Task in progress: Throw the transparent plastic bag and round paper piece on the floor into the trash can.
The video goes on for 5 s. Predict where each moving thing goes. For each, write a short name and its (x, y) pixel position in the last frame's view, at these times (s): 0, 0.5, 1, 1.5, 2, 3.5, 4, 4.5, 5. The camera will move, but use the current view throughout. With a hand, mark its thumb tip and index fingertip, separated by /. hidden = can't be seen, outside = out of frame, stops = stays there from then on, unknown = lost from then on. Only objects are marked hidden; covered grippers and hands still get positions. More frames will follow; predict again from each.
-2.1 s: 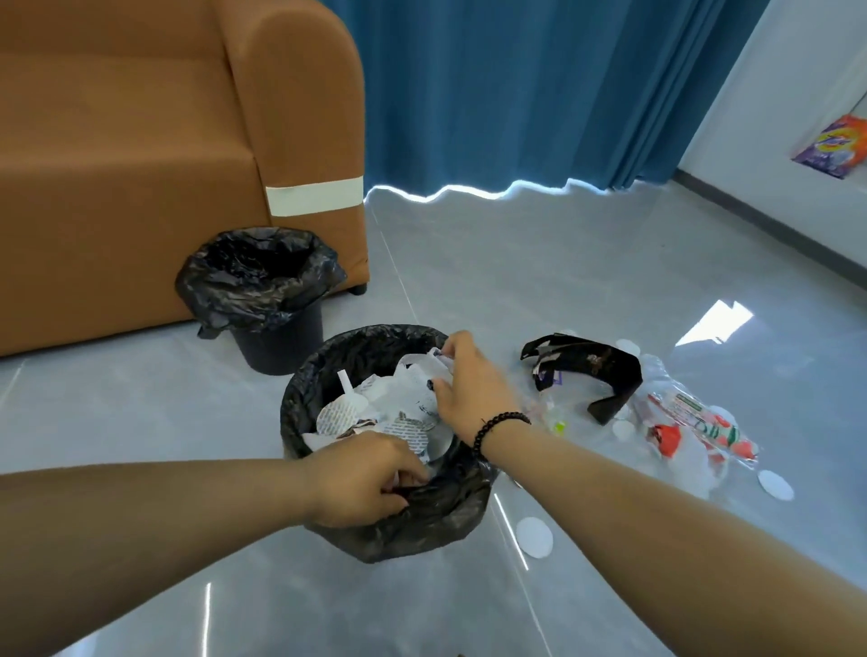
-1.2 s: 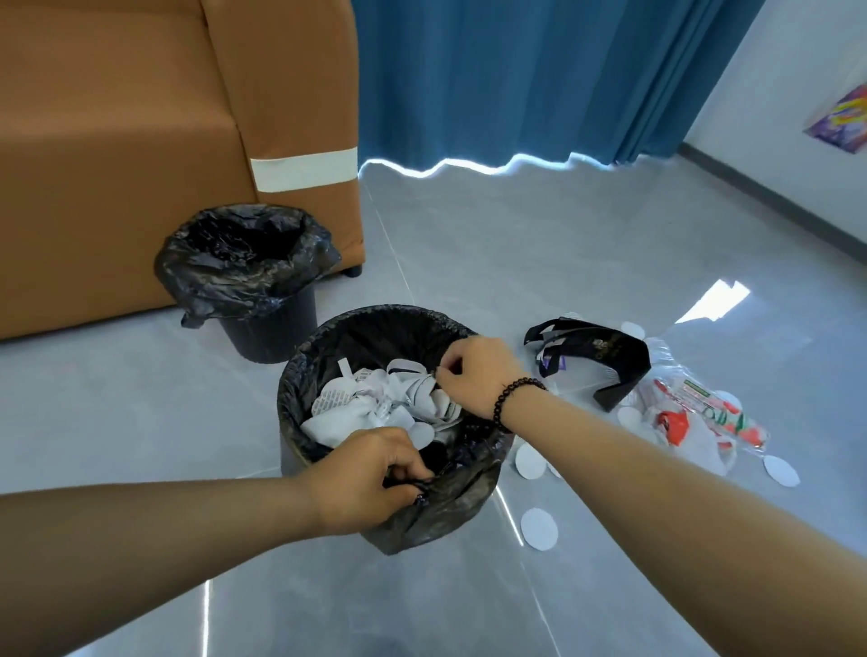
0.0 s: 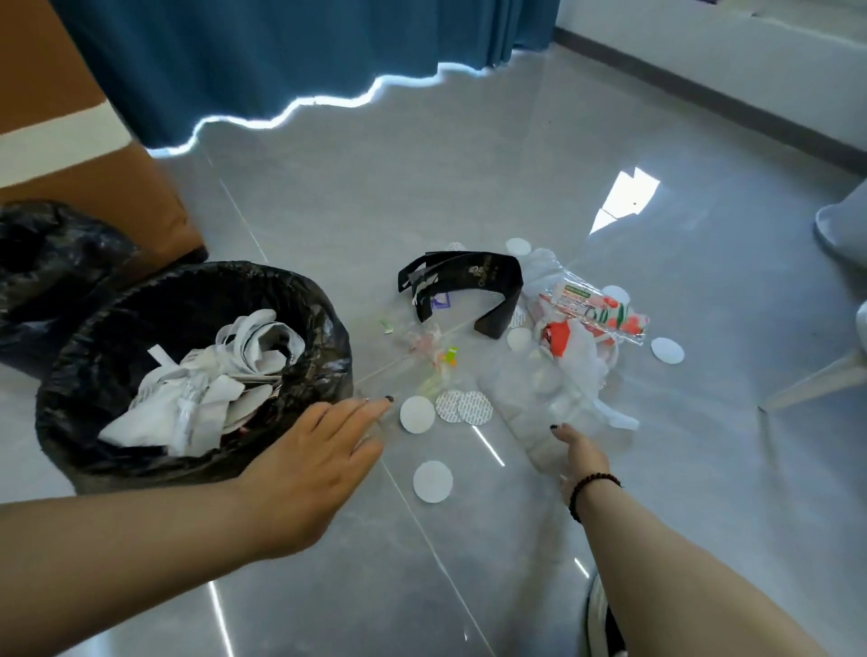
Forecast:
transparent plastic bag: (536, 404) (515, 405) hidden hidden hidden hidden hidden hidden hidden
left hand: (310, 489)/(355, 451) (383, 431)/(388, 390) (288, 330)/(281, 265) unknown
right hand: (544, 427)/(551, 425) (512, 371)/(512, 353) (341, 296)/(336, 290) unknown

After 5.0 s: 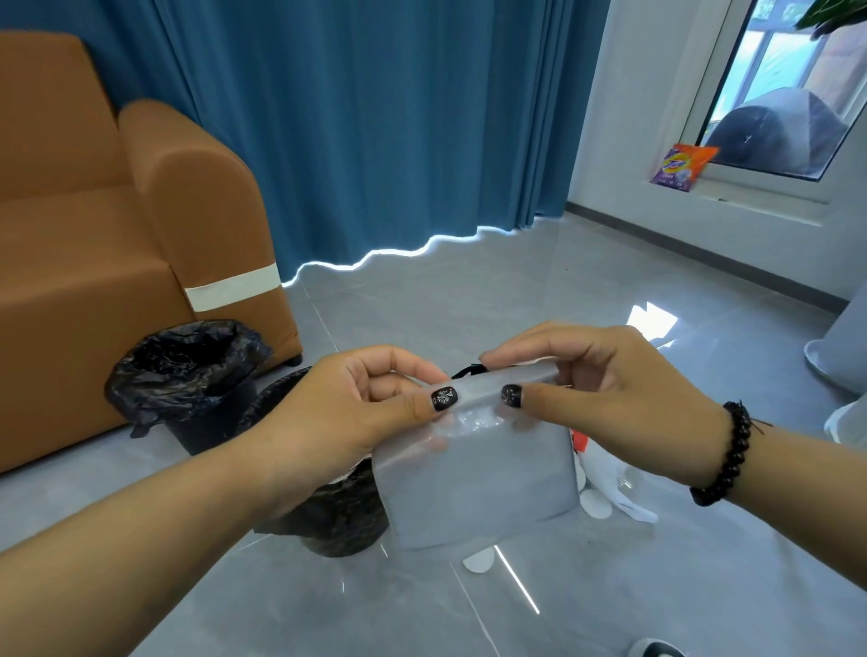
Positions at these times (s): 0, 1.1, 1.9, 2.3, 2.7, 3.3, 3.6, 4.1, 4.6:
transparent plastic bag: (474, 461) (483, 452) (480, 467) (481, 444) (489, 418) (405, 402) (346, 379) (370, 399) (379, 413)
left hand: (448, 406)/(450, 390) (456, 418)/(457, 411) (447, 415)/(456, 422) (457, 425)/(455, 417) (467, 417)/(466, 409) (413, 395)/(410, 385) (338, 373)/(321, 334) (361, 405)/(356, 398) (368, 424)/(373, 409)
right hand: (502, 407)/(489, 369) (509, 402)/(492, 381) (499, 421)/(491, 409) (500, 416)/(496, 420) (509, 410)/(506, 399) (498, 392)/(490, 378) (522, 449)/(513, 447) (511, 475)/(504, 481) (498, 487)/(498, 467)

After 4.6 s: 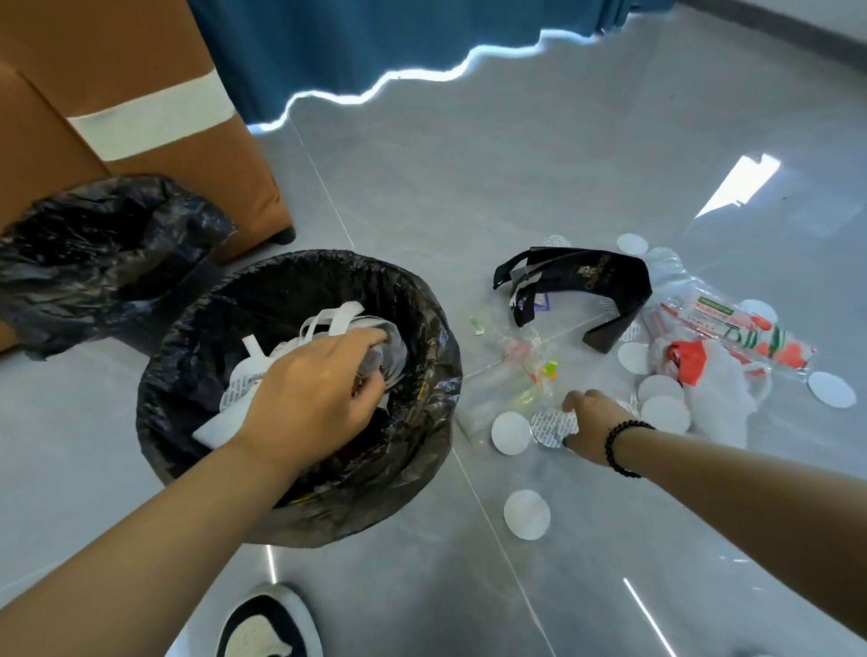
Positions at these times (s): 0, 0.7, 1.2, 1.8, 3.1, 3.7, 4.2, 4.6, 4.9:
trash can with black liner: (298, 396) (298, 396) (298, 396) (298, 396) (307, 384) (315, 383) stops
transparent plastic bag: (383, 355) (382, 386) (384, 383) (370, 378) (350, 400) stops
patterned round paper piece: (550, 427) (558, 463) (571, 484) (576, 490) (510, 296) (392, 371) stops
white round paper piece: (527, 515) (527, 515) (527, 515) (527, 515) (489, 309) hidden hidden hidden hidden
white round paper piece: (511, 433) (511, 433) (511, 433) (511, 433) (511, 433) (511, 433) (511, 451) (507, 438) (450, 261)
left hand: (367, 366)/(376, 340) (361, 423)/(353, 422) (367, 404)/(352, 403) (334, 395)/(344, 381) (371, 469)/(377, 465) (378, 476)/(374, 471) (379, 474)/(375, 470) (378, 473)/(377, 469) (376, 474)/(382, 461)
right hand: (566, 434)/(565, 402) (578, 489)/(554, 420) (579, 491)/(566, 450) (582, 495)/(573, 465) (508, 291)/(516, 286) (517, 285)/(510, 275) (525, 473)/(489, 429) (506, 427)/(501, 415) (449, 258)/(451, 245)

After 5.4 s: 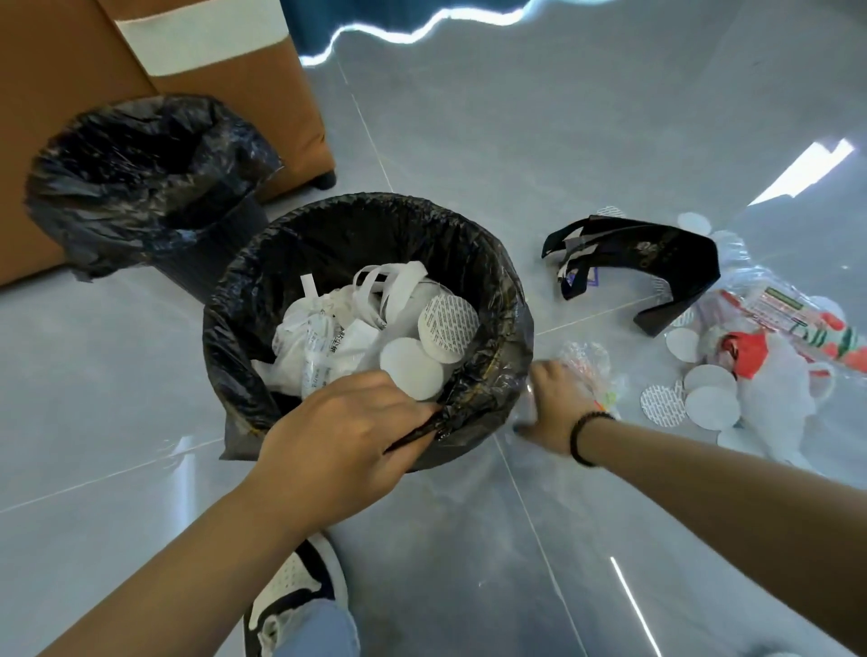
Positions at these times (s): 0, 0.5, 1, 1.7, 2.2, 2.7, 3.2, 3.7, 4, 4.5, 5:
trash can with black liner: (367, 332) (366, 331) (355, 330) (371, 373) stops
transparent plastic bag: (542, 400) (542, 434) (588, 426) hidden hidden hidden hidden hidden hidden hidden hidden
left hand: (431, 426)/(430, 420) (426, 432)/(429, 419) (440, 449)/(440, 399) unknown
right hand: (516, 421)/(527, 362) (562, 420)/(546, 387) (610, 399)/(598, 385) unknown

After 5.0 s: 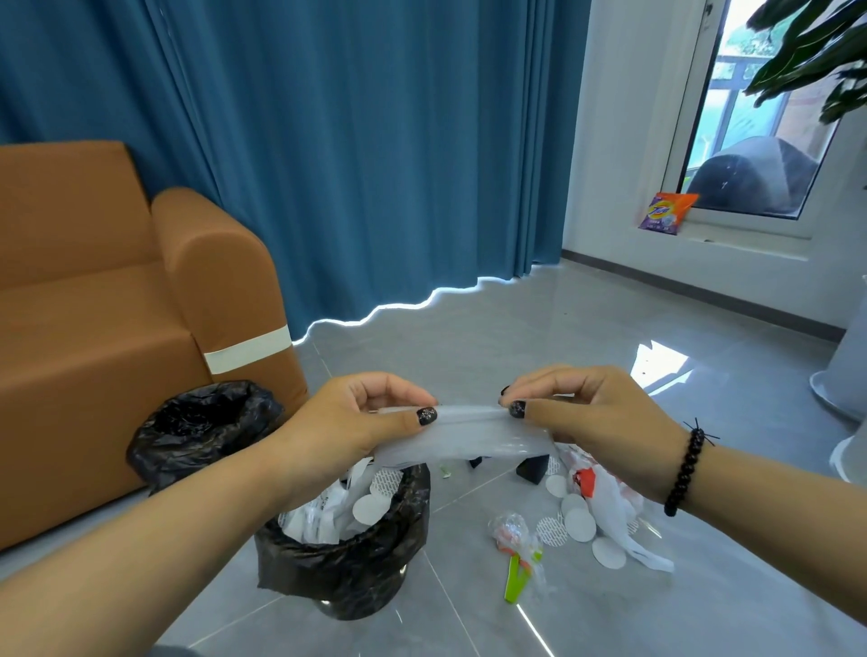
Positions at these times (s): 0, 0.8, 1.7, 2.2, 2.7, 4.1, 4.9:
transparent plastic bag: (463, 433) (461, 432) (364, 406) (321, 458) (343, 487) hidden hidden
crumpled clear plastic wrapper: (512, 534) (512, 534) (512, 534) (512, 534) (494, 516) (326, 447) (326, 447)
green and orange wrapper scraps: (518, 576) (518, 576) (518, 576) (518, 576) (509, 571) (454, 509) (506, 595)
left hand: (430, 420)/(435, 413) (431, 429)/(441, 415) (338, 409)/(351, 403) (305, 454)/(305, 448) (332, 476)/(336, 481) (328, 481)/(331, 459) (365, 497)/(369, 500)
right hand: (518, 412)/(504, 408) (507, 423)/(504, 420) (472, 471)/(456, 456) (535, 578)/(520, 569) (510, 564)/(494, 557) (371, 445)/(364, 422) (507, 588)/(514, 574)

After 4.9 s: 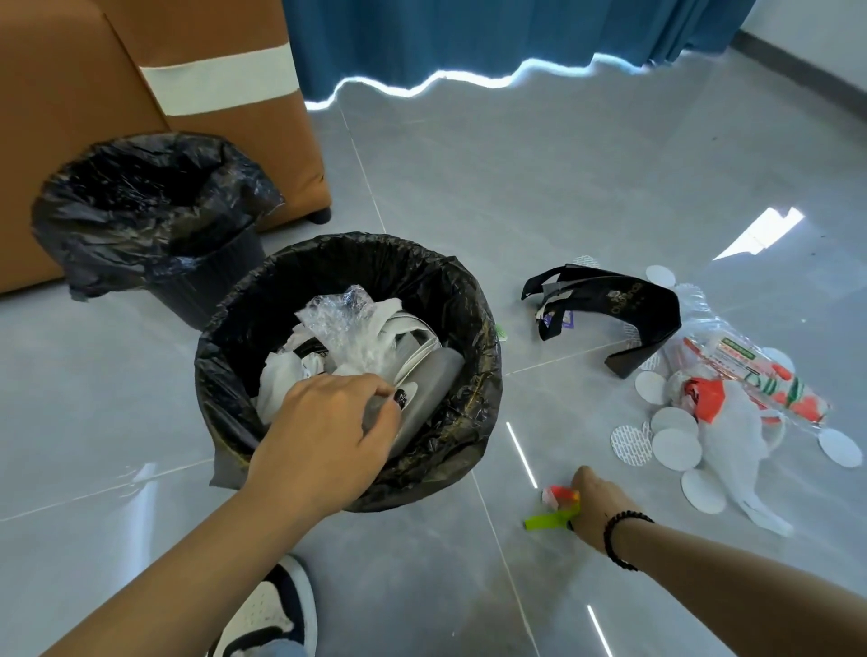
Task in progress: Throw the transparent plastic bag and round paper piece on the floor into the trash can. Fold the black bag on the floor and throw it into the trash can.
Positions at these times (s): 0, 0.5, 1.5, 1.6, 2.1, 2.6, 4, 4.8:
green and orange wrapper scraps: (555, 511) (549, 386) (403, 325) stops
black bag with logo: (611, 299) (611, 299) (615, 294) (608, 291) (610, 296) (597, 335) (577, 434) (709, 576)
left hand: (394, 397)/(400, 391) (377, 392)/(388, 383) (385, 389)/(383, 365) (390, 385)/(390, 361) (394, 357)/(394, 335) (392, 360)/(397, 334) (616, 39)/(644, 53) unknown
right hand: (562, 507)/(574, 492) (550, 395)/(559, 404) (556, 330)/(542, 315) (576, 342)/(561, 314) (550, 333)/(555, 320) (612, 308)/(598, 272) unknown

